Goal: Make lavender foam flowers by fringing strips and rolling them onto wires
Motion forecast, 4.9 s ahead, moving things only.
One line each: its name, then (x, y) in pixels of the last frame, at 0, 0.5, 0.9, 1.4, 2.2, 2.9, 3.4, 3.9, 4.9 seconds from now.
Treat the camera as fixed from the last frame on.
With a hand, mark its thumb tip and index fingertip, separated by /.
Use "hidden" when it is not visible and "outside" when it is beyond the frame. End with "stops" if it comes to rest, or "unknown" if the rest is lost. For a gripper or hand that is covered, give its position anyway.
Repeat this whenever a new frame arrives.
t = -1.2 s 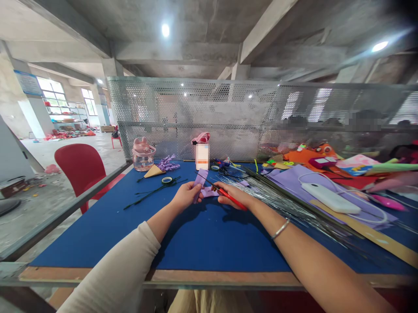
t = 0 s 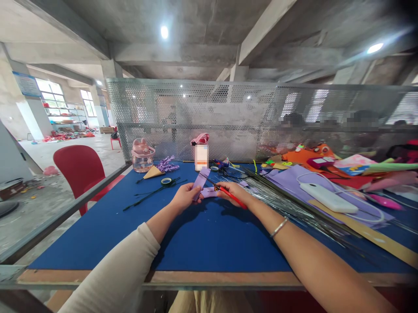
red and yellow scissors: (223, 190) (221, 191) (221, 191) (221, 189) (222, 190) (217, 187) (208, 186) (209, 183) hidden
lavender foam strip: (203, 176) (203, 174) (204, 174) (201, 174) (204, 172) (201, 165) (189, 156) (210, 160) (213, 160)
left hand: (205, 185)/(201, 190) (204, 186)/(201, 189) (203, 189)/(201, 190) (200, 184)/(199, 188) (204, 183)/(200, 189) (197, 173)/(190, 176) (183, 160)/(181, 163) (199, 164)/(199, 165) (198, 162)/(198, 171)
right hand: (214, 194)/(214, 192) (216, 198)/(212, 192) (214, 195)/(213, 194) (214, 196)/(213, 189) (215, 194)/(211, 193) (211, 193)/(209, 186) (206, 185)/(199, 187) (210, 185)/(200, 184) unknown

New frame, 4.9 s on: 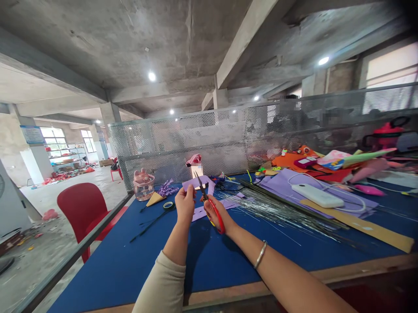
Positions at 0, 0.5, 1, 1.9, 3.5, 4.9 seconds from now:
lavender foam strip: (204, 180) (207, 180) (209, 177) (216, 175) (219, 169) (211, 180)

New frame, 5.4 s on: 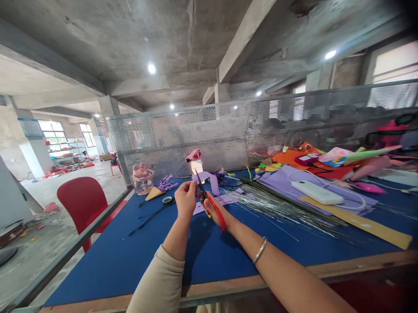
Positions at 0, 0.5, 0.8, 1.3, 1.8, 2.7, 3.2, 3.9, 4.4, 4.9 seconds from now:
red and yellow scissors: (205, 197) (206, 197) (206, 200) (292, 224) (292, 207) stops
lavender foam strip: (210, 176) (210, 175) (211, 176) (201, 209) (201, 218) (210, 203) stops
lavender foam strip: (199, 208) (199, 208) (199, 208) (199, 208) (199, 208) (199, 208) (231, 181) stops
bundle of silver wires: (271, 207) (271, 207) (271, 207) (271, 207) (271, 207) (244, 182) (248, 179) (249, 178) (250, 179) (252, 175)
left hand: (196, 179)/(197, 184) (195, 179)/(196, 185) (191, 180)/(192, 184) (183, 203)/(181, 208) (181, 216)/(180, 219) (202, 208)/(201, 203) (208, 196)/(209, 194) (221, 205)/(219, 200) (217, 204)/(221, 198) (209, 203)/(217, 198)
right hand: (205, 199)/(198, 198) (202, 197)/(199, 201) (196, 201)/(198, 200) (279, 227)/(276, 215) (277, 196)/(285, 193) (254, 200)/(256, 202) (246, 199)/(254, 198) (251, 193)/(256, 197) (254, 198)/(258, 199) (251, 192)/(260, 197)

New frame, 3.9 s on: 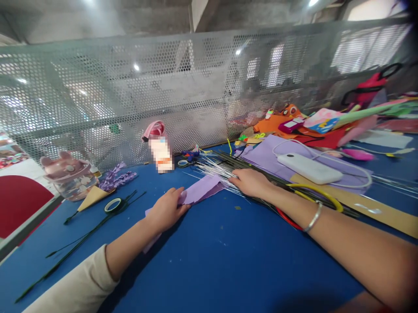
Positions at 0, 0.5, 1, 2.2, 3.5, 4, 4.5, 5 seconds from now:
lavender foam strip: (180, 203) (180, 202) (178, 203) (175, 212) (154, 234) (118, 255) (114, 269) (115, 261)
lavender foam strip: (196, 190) (197, 190) (194, 192) (179, 197) (156, 223) (125, 241) (69, 302) hidden
bundle of silver wires: (230, 177) (232, 176) (234, 173) (223, 180) (225, 178) (224, 180) (218, 179) (244, 222)
left hand: (190, 204)/(188, 194) (185, 203)/(190, 192) (171, 205)/(185, 192) (169, 216)/(177, 201) (146, 232)/(152, 233) (110, 250)/(114, 252) (93, 274)/(112, 262) (110, 264)/(125, 250)
right hand: (231, 178)/(236, 182) (234, 184)/(238, 184) (230, 178)/(241, 184) (231, 194)/(235, 195) (230, 189)/(234, 192) (228, 183)/(229, 180) (223, 187)/(220, 188) (151, 282)/(140, 241)

